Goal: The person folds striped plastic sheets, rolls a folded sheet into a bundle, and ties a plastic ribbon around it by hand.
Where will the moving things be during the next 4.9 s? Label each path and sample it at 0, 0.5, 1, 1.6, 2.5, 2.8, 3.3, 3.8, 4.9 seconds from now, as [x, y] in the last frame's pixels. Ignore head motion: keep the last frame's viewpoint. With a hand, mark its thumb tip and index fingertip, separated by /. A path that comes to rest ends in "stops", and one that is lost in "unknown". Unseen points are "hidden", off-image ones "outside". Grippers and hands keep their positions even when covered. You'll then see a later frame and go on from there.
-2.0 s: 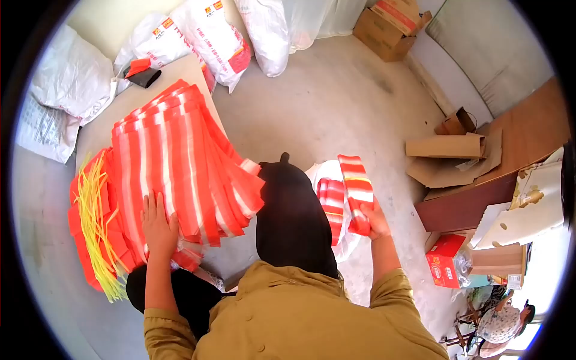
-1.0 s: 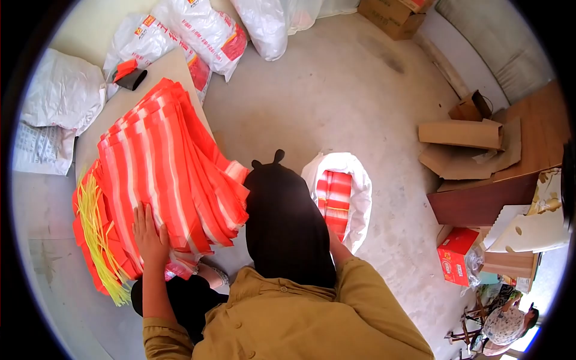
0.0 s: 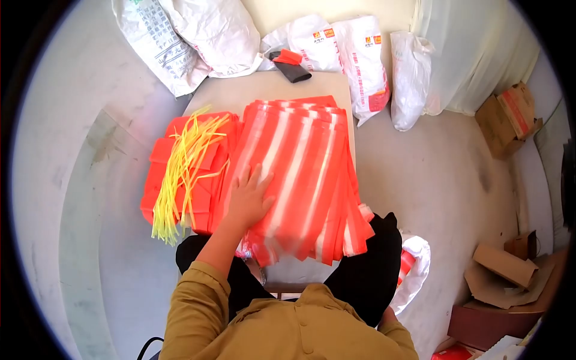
red-and-white striped plastic sheets: [286, 178] [286, 178] [286, 178] [275, 175] [275, 174] [274, 174] [277, 173] [271, 170] [283, 164]
left hand: [272, 199]/[271, 173] [277, 188]/[275, 164] [265, 189]/[260, 166] [228, 215]/[221, 200] [219, 219]/[216, 211] [218, 218]/[218, 213] [219, 205]/[220, 196] [211, 230]/[204, 209] [252, 220]/[258, 210]
right hand: [374, 281]/[375, 281] [382, 280]/[383, 279] [414, 224]/[414, 217] [275, 229]/[257, 214] [269, 216]/[267, 210] [272, 210]/[278, 216] [279, 209]/[282, 215] [270, 222]/[263, 220] [274, 221]/[271, 216]

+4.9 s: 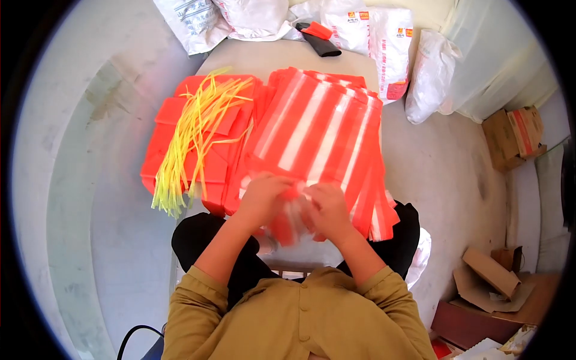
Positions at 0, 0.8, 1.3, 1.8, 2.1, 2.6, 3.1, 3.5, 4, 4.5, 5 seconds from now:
red-and-white striped plastic sheets: [315, 139] [320, 148] [324, 151] [323, 148] [322, 148] [323, 151] [323, 150] [320, 146] [319, 147] [322, 148] [324, 148]
left hand: [280, 197]/[290, 186] [296, 187]/[300, 182] [300, 211]/[307, 201] [300, 195]/[302, 185] [297, 192]/[303, 186] [300, 198]/[304, 190] [303, 225]/[311, 216] [302, 228]/[312, 215] [303, 226]/[313, 212] [305, 221]/[315, 211] [309, 204]/[308, 196]
right hand: [308, 200]/[306, 194] [343, 235]/[359, 209] [374, 228]/[376, 211] [372, 218]/[383, 197] [364, 196]/[378, 179] [349, 251]/[362, 223] [355, 211]/[351, 202] [326, 194]/[321, 185] [318, 198]/[316, 182] [315, 196]/[312, 186] [326, 224]/[324, 217]

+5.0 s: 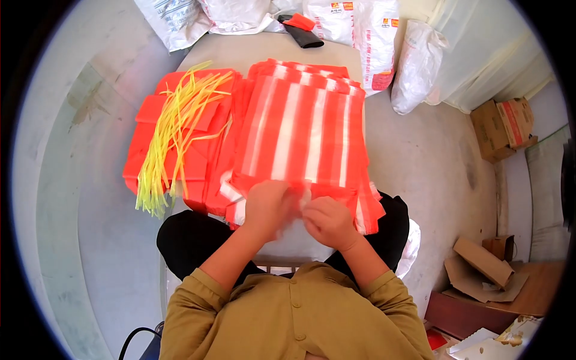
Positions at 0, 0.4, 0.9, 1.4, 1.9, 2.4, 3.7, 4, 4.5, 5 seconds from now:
red-and-white striped plastic sheets: [303, 140] [303, 138] [303, 137] [301, 149] [299, 151] [304, 153] [307, 164] stops
left hand: [289, 199]/[288, 190] [282, 201]/[288, 186] [275, 194]/[281, 181] [256, 194]/[253, 188] [251, 170]/[245, 176] [252, 165]/[242, 171] [252, 161]/[248, 162] [254, 154]/[246, 151] [260, 190]/[267, 165] [257, 186]/[265, 172]
right hand: [307, 219]/[305, 212] [304, 209]/[300, 190] [311, 207]/[300, 185] [318, 196]/[320, 195] [317, 169]/[324, 172] [354, 197]/[361, 176] [363, 170]/[364, 167] [358, 166]/[362, 161] [351, 194]/[348, 175] [355, 190]/[348, 180]

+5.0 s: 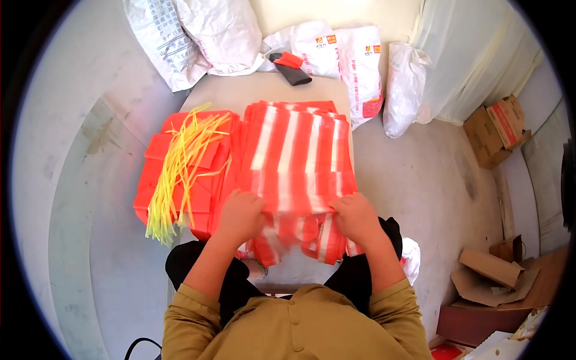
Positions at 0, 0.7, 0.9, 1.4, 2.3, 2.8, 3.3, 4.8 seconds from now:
red-and-white striped plastic sheets: [298, 193] [300, 183] [299, 184] [299, 184] [288, 200] [288, 194] [288, 199] [295, 203]
left hand: [255, 215]/[261, 203] [282, 195]/[290, 176] [280, 194]/[287, 176] [276, 193]/[281, 181] [283, 236]/[279, 223] [290, 240]/[273, 221] [288, 244]/[269, 219] [202, 212]/[187, 204]
right hand: [342, 214]/[336, 206] [310, 197]/[298, 180] [309, 197]/[299, 177] [313, 191]/[307, 181] [302, 209]/[305, 192] [275, 208]/[280, 182] [282, 160]/[280, 142] [293, 237]/[311, 205]

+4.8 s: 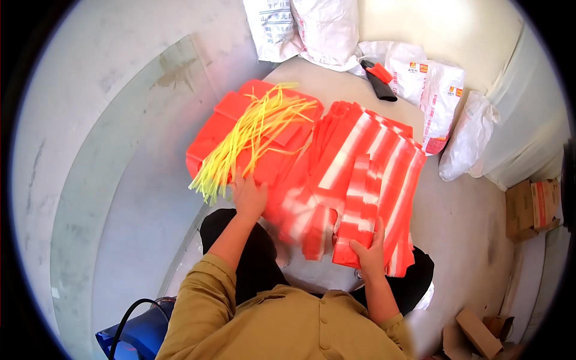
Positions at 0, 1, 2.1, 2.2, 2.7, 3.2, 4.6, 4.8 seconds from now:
yellow plastic ribbon: hidden [324, 152] [341, 178] [342, 189] [382, 201] [394, 206] [392, 211] [394, 211]
left hand: [264, 185]/[250, 172] [347, 214]/[352, 215] [354, 224]/[345, 205] [354, 224]/[345, 195] [335, 192]/[339, 180] [352, 199]/[354, 195] [355, 218]/[357, 210] [362, 222]/[367, 216]
right hand: [351, 241]/[374, 218] [356, 233]/[374, 216] [400, 215]/[398, 205] [406, 214]/[403, 206] [413, 220]/[413, 221] [430, 217]/[428, 225] [405, 222]/[403, 221] [405, 220]/[405, 219]

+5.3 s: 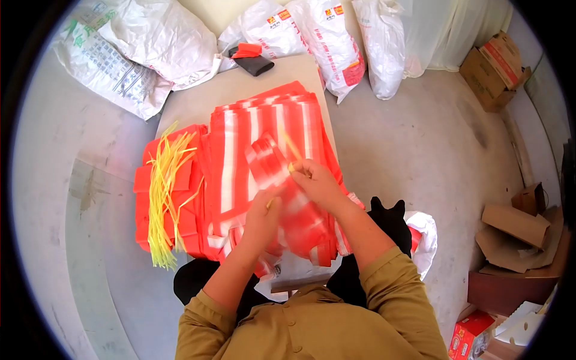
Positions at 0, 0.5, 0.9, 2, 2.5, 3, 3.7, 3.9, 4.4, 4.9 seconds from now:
yellow plastic ribbon: [291, 169] [315, 177] [279, 192] [278, 165] [279, 180] [272, 176] [280, 188] stops
left hand: [278, 199]/[282, 191] [283, 198]/[284, 187] [285, 193]/[286, 185] [272, 185]/[273, 181] [274, 188]/[274, 177] [271, 188]/[270, 188] [273, 190]/[273, 189] [271, 189]/[273, 188] [262, 193]/[262, 192] [263, 194]/[263, 194]
right hand: [292, 174]/[292, 177] [334, 178]/[338, 176] [303, 173]/[303, 168] [287, 179]/[286, 175] [277, 187]/[278, 186] [281, 191]/[275, 181] [284, 189]/[282, 185] [283, 187]/[279, 182] [299, 173]/[300, 172] [301, 176]/[304, 179]

